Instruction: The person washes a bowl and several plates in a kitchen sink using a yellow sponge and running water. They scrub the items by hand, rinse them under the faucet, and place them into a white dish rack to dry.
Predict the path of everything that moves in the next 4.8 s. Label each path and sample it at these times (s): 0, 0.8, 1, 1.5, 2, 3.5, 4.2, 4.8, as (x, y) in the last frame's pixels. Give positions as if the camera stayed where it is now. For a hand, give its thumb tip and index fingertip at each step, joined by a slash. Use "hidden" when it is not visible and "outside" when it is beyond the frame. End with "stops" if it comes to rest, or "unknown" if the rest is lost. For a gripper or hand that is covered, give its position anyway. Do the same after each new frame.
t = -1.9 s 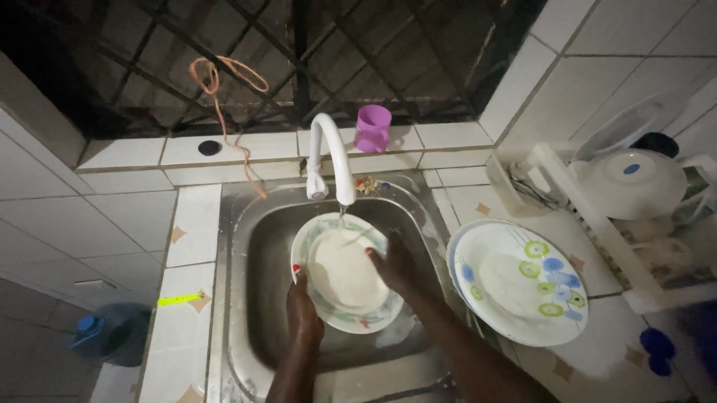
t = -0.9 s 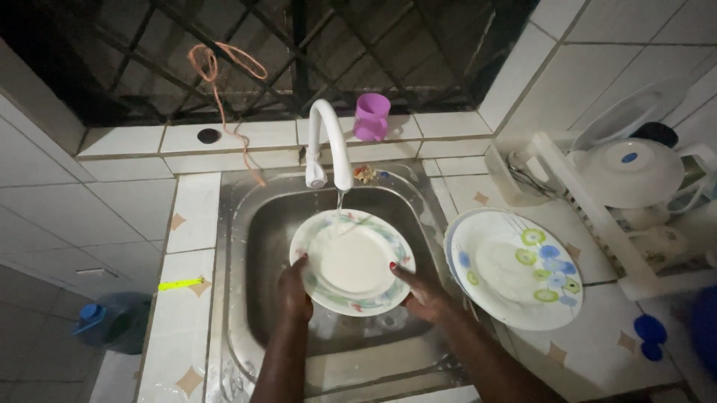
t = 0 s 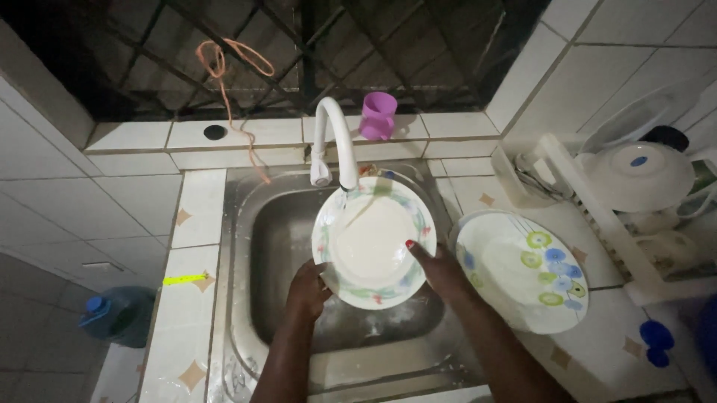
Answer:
white plate with green and pink floral rim: (373, 243) (359, 259) (358, 252) (364, 229) (366, 233) (345, 258) (346, 261) (351, 259)
left hand: (325, 264)/(321, 260) (318, 253)/(318, 253) (324, 257)/(324, 255) (347, 265)/(338, 262) (349, 277)/(342, 256) (317, 238)/(331, 248) (317, 243)/(326, 253) (329, 240)/(341, 250)
right hand: (398, 239)/(418, 243) (400, 256)/(389, 258) (398, 253)/(378, 253) (395, 241)/(383, 233) (409, 240)/(401, 246) (328, 199)/(328, 196) (335, 220)/(331, 204) (350, 222)/(355, 200)

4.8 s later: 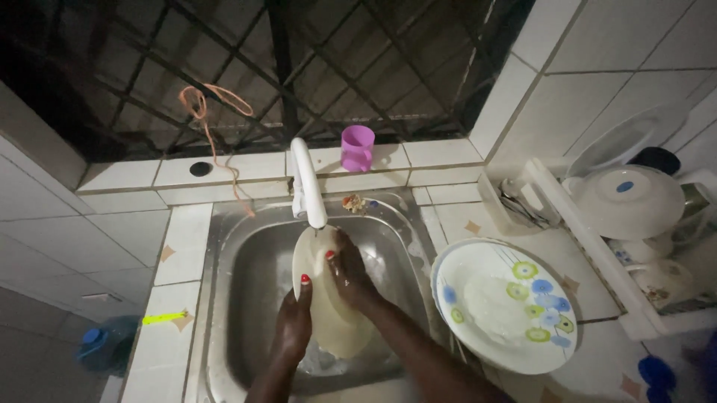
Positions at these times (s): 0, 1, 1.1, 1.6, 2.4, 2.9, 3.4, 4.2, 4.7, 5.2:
white plate with green and pink floral rim: (332, 294) (323, 289) (317, 288) (319, 292) (352, 277) (322, 288) (335, 300) (319, 301) (313, 292) (317, 290)
left hand: (304, 278)/(322, 285) (282, 279)/(303, 296) (268, 278)/(287, 287) (280, 343)/(262, 291) (292, 286)/(304, 295) (264, 304)/(272, 308) (288, 285)/(289, 289) (278, 303)/(278, 298) (274, 299)/(276, 291) (275, 301)/(278, 298)
right hand: (331, 256)/(339, 232) (366, 261)/(351, 281) (367, 262)/(347, 271) (374, 264)/(358, 247) (409, 249)/(408, 242) (379, 257)/(370, 249) (363, 244)/(358, 253) (287, 286)/(288, 246) (295, 288)/(301, 243) (306, 283)/(317, 243)

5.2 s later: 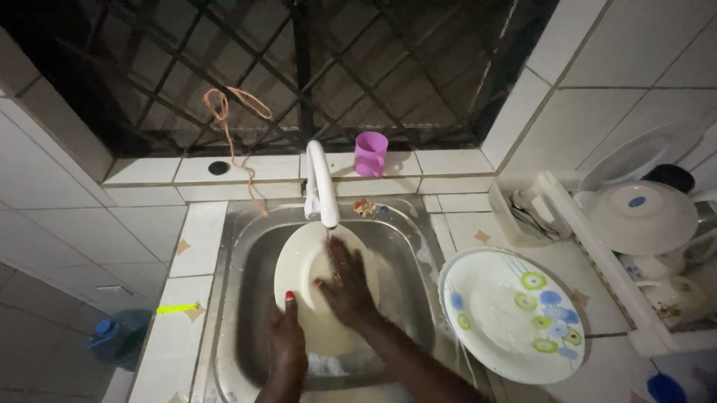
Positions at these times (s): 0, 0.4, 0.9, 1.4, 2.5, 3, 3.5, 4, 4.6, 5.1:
white plate with green and pink floral rim: (326, 288) (314, 291) (309, 297) (327, 292) (370, 270) (337, 294) (294, 293) (285, 296) (306, 295) (347, 288)
left hand: (285, 296)/(288, 293) (262, 300)/(272, 300) (243, 321)/(243, 318) (262, 311)/(280, 316) (303, 280)/(320, 279) (299, 327)/(293, 309) (251, 334)/(266, 309) (236, 373)/(253, 336) (281, 340)/(276, 319) (289, 311)/(304, 302)
right hand: (316, 281)/(327, 242) (369, 272)/(352, 272) (369, 270)/(349, 267) (384, 262)/(374, 265) (433, 253)/(428, 254) (391, 260)/(391, 264) (337, 240)/(333, 246) (322, 236)/(323, 239) (358, 248)/(358, 248) (405, 257)/(402, 260)

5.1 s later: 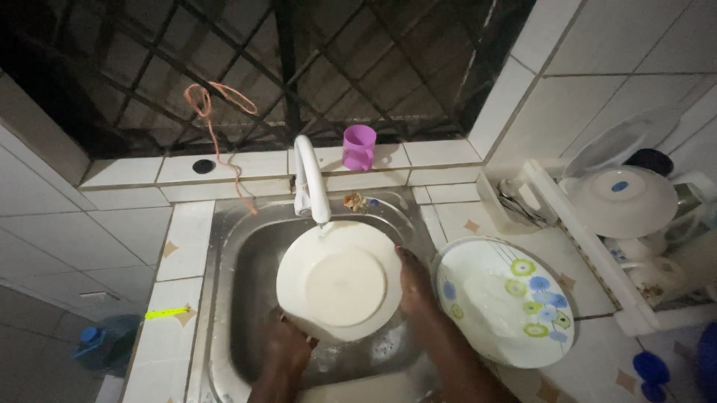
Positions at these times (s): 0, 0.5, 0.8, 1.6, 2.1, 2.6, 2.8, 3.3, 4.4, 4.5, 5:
white plate with green and pink floral rim: (339, 281) (353, 273) (350, 274) (345, 281) (337, 287) (333, 288) (330, 287) (300, 289) (334, 302) (340, 303) (323, 291)
left hand: (281, 307)/(296, 297) (298, 296)/(299, 287) (289, 295)/(304, 290) (286, 306)/(300, 303) (278, 317)/(294, 309) (275, 316)/(290, 310) (270, 320)/(283, 310) (280, 332)/(275, 327) (282, 325)/(283, 325) (289, 322)/(293, 312) (277, 309)/(275, 296)
right hand: (396, 247)/(394, 250) (417, 243)/(413, 247) (412, 244)/(408, 248) (405, 248)/(402, 250) (396, 250)/(389, 255) (390, 251)/(387, 252) (386, 250)/(382, 253) (356, 241)/(348, 247) (383, 246)/(378, 252) (386, 247)/(374, 234) (367, 284)/(362, 286)

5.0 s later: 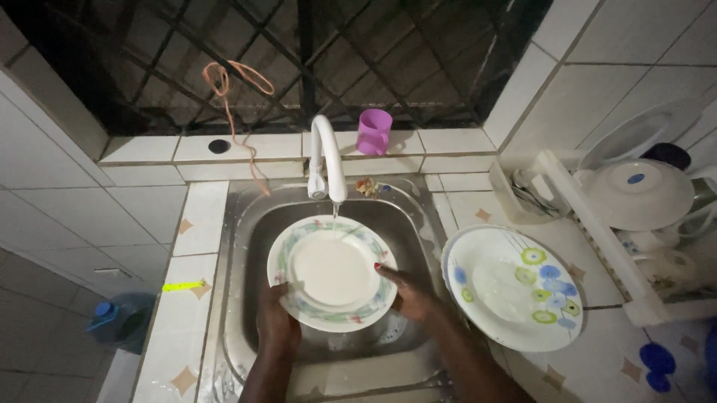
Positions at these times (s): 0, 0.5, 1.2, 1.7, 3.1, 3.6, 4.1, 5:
white plate with green and pink floral rim: (333, 273) (347, 266) (339, 269) (345, 258) (370, 263) (347, 273) (349, 282) (357, 289)
left hand: (289, 288)/(286, 276) (295, 273)/(304, 267) (296, 276)/(301, 268) (313, 287)/(310, 281) (319, 263)/(334, 259) (306, 274)/(313, 285) (307, 283)/(311, 292) (315, 286)/(321, 301)
right hand: (377, 268)/(371, 270) (390, 261)/(381, 254) (380, 272)/(365, 266) (394, 286)/(384, 254) (405, 249)/(399, 249) (384, 261)/(401, 235) (333, 289)/(343, 246) (325, 293)/(330, 251)

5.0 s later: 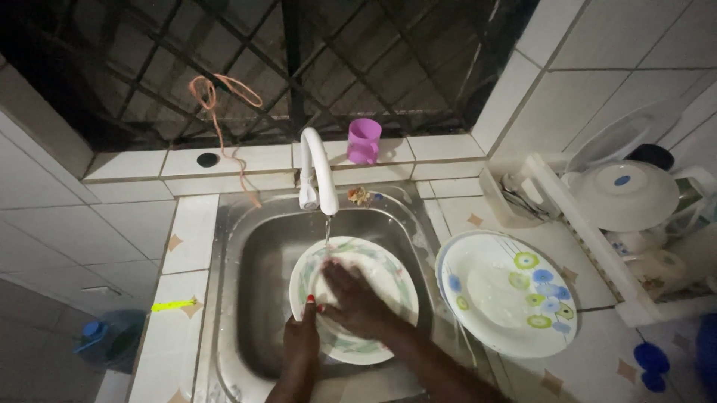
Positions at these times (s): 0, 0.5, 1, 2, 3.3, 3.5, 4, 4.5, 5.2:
white plate with green and pink floral rim: (354, 300) (353, 297) (355, 299) (335, 286) (334, 271) (341, 263) (355, 264) (364, 277) (376, 301)
left hand: (311, 299)/(318, 313) (310, 299)/(314, 311) (312, 300)/(317, 312) (296, 293)/(301, 312) (310, 295)/(304, 290) (324, 304)/(318, 296) (324, 310)/(324, 303) (326, 316)/(324, 302) (300, 285)/(323, 296)
right hand: (322, 305)/(326, 262) (326, 304)/(333, 261) (327, 303)/(332, 261) (364, 264)/(381, 241) (379, 284)/(366, 274) (381, 282)/(371, 267) (390, 272)/(385, 257) (396, 270)/(390, 264) (396, 287)/(392, 278)

